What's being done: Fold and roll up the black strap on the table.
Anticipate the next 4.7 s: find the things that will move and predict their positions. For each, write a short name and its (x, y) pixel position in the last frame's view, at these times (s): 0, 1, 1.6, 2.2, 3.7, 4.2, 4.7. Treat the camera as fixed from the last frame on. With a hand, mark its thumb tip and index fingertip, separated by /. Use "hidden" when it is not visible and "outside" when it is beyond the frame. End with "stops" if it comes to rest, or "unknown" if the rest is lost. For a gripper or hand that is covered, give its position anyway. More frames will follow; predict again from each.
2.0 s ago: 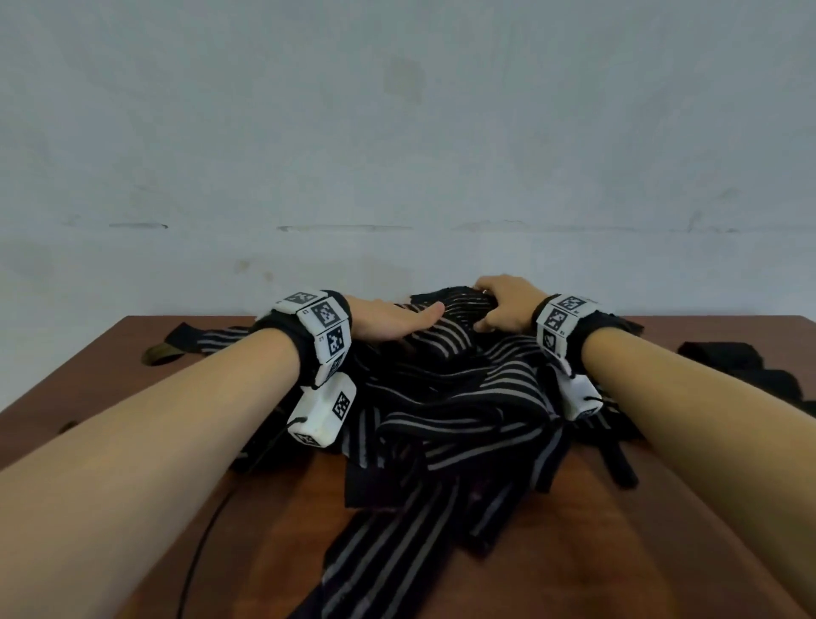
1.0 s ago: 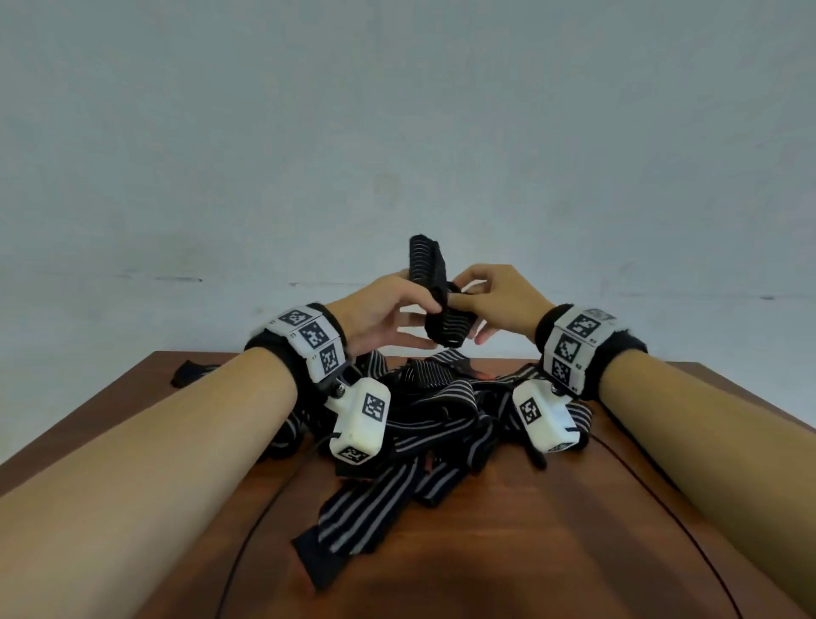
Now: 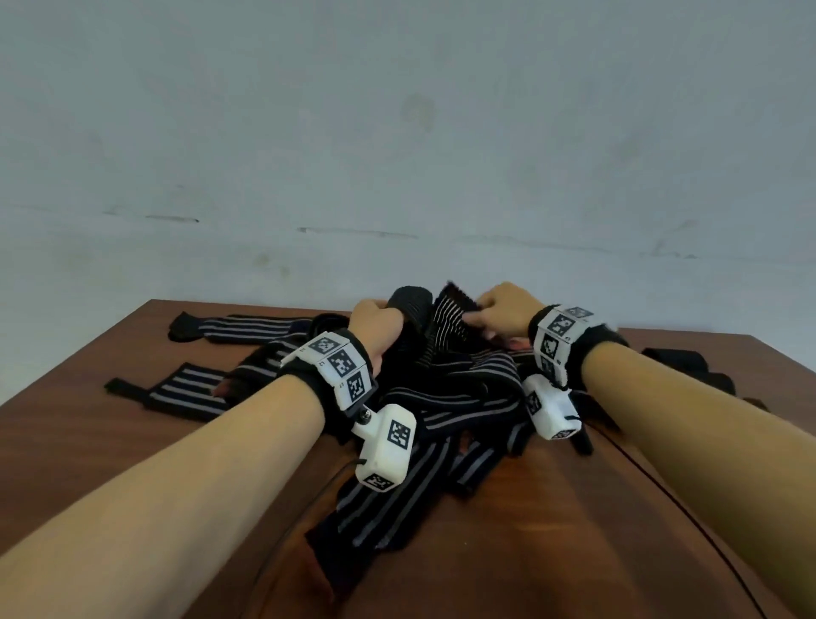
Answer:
black strap with thin white stripes: (436, 319) (490, 288) (448, 341) (470, 316) (462, 352) (466, 323) (468, 337)
left hand: (415, 308)/(410, 316) (422, 220)/(402, 207) (409, 280)/(411, 280) (428, 236)/(445, 278) (418, 289)/(430, 276) (369, 300)/(383, 281) (425, 266)/(433, 271)
right hand: (463, 317)/(475, 330) (516, 196)/(480, 208) (434, 295)/(426, 311) (489, 241)/(465, 250) (466, 297)/(459, 295) (492, 255)/(478, 261) (481, 258)/(469, 273)

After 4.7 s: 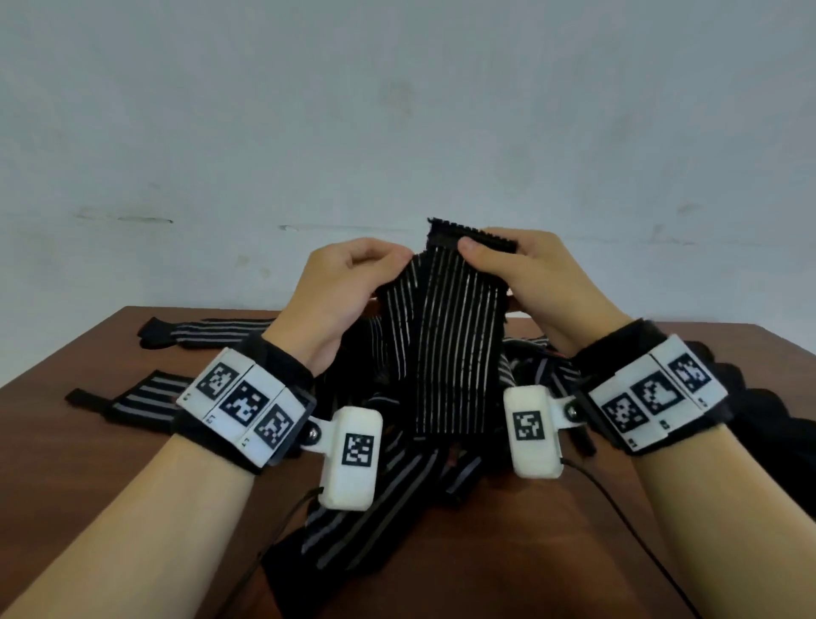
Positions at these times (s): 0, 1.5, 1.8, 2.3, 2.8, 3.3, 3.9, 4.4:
black strap with thin white stripes: (453, 332) (459, 320) (469, 344) (434, 266) (443, 270) (424, 267) (422, 275) (460, 233)
left hand: (404, 256)/(412, 261) (355, 219)/(373, 211) (379, 227)/(393, 222) (394, 229)/(429, 224) (415, 219)/(462, 235) (407, 235)/(431, 240) (415, 226)/(434, 239) (461, 284)/(455, 273)
right hand: (463, 245)/(452, 262) (492, 235)/(500, 222) (503, 200)/(476, 216) (435, 235)/(456, 191) (438, 235)/(460, 193) (449, 242)/(462, 194) (449, 236)/(443, 255) (476, 225)/(472, 216)

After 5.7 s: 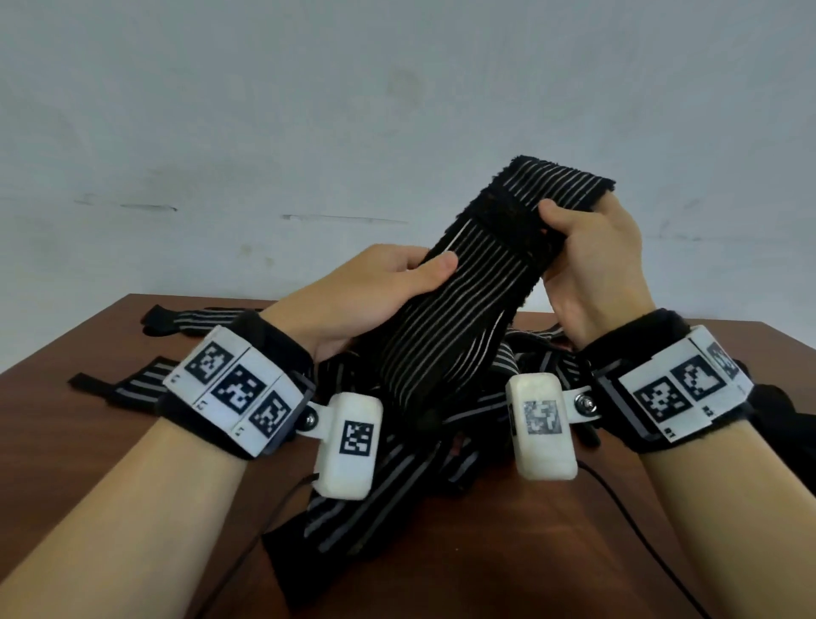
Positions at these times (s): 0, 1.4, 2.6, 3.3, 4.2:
black strap with thin white stripes: (478, 281) (433, 315) (433, 335) stops
left hand: (455, 259)/(464, 296) (420, 191)/(447, 253) (437, 227)/(447, 263) (425, 220)/(447, 250) (423, 233)/(439, 259)
right hand: (540, 214)/(542, 186) (455, 249)/(468, 255) (450, 262)/(451, 247) (451, 267)/(444, 246) (448, 270)/(444, 242)

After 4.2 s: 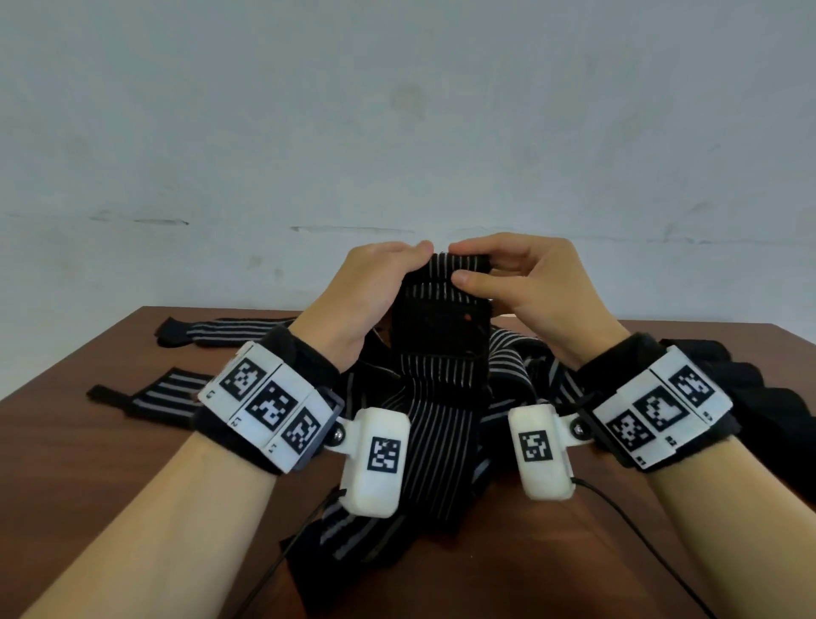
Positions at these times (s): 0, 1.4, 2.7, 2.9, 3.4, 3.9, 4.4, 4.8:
black strap with thin white stripes: (441, 338) (433, 349) (448, 344) (439, 333) (443, 328) (435, 324) (446, 306) (434, 315)
left hand: (432, 243)/(448, 268) (421, 252)/(428, 247) (444, 231)/(465, 273) (439, 244)/(442, 261) (438, 240)/(444, 249) (431, 243)/(438, 266) (435, 260)/(427, 244) (423, 242)/(431, 276)
right hand: (457, 279)/(452, 251) (451, 294)/(433, 271) (456, 281)/(457, 246) (446, 287)/(452, 240) (462, 259)/(456, 248) (449, 279)/(448, 249) (460, 257)/(454, 254) (449, 285)/(450, 262)

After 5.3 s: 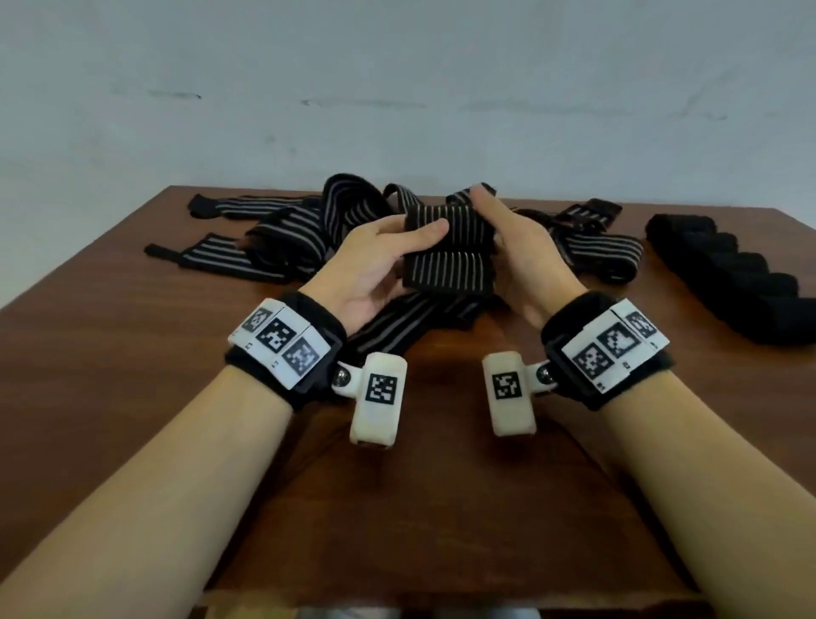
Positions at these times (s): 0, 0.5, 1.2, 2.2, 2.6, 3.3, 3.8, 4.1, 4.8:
black strap with thin white stripes: (449, 249) (437, 248) (431, 249) (511, 204) (756, 313) outside outside stops
black strap with wide grey stripes: hidden hidden hidden hidden (434, 255) (434, 255) (434, 255) (434, 255) (424, 240)
left hand: (444, 227)/(448, 227) (425, 226)/(436, 233) (427, 247)/(429, 235) (497, 184)/(500, 209) (761, 296)/(721, 312) outside/(778, 346) (559, 163)/(569, 186) (389, 123)/(407, 169) (398, 200)/(402, 205)
right hand: (466, 188)/(443, 215) (454, 234)/(446, 229) (452, 226)/(437, 243) (535, 184)/(521, 193) (779, 284)/(764, 289) outside (581, 209)/(591, 190) (466, 242)/(488, 200) (425, 231)/(435, 230)

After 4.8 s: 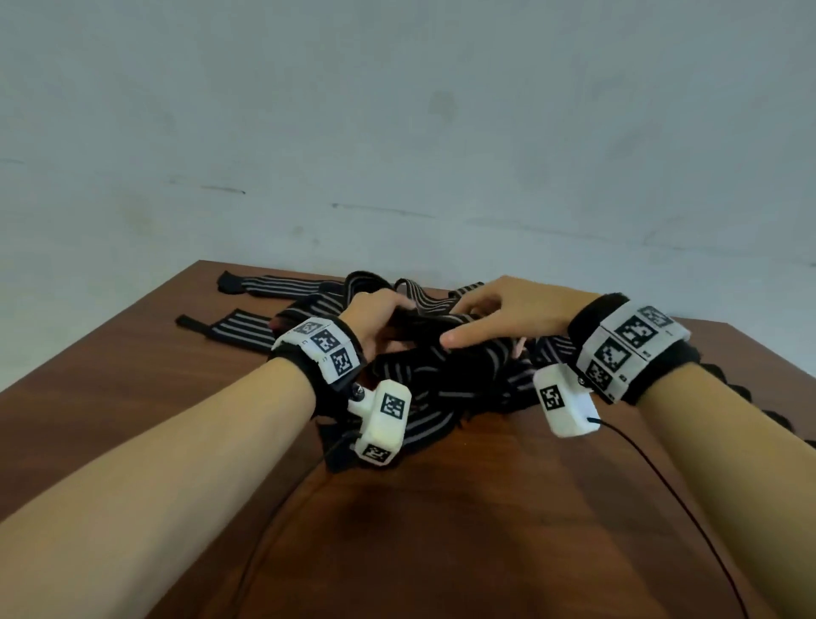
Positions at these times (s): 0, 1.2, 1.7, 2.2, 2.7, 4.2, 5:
black strap with wide grey stripes: (433, 334) (449, 275) (451, 269) (435, 250) (434, 278) (451, 316) (452, 301)
left hand: (415, 300)/(416, 303) (451, 270)/(405, 267) (437, 260)/(436, 256) (440, 232)/(438, 224) (412, 156)/(428, 183) (443, 272)/(421, 274) (485, 264)/(467, 257)
right hand: (444, 334)/(449, 331) (489, 235)/(480, 239) (467, 260)/(469, 232) (480, 268)/(478, 249) (442, 265)/(438, 272) (461, 267)/(439, 287) (479, 200)/(441, 233)

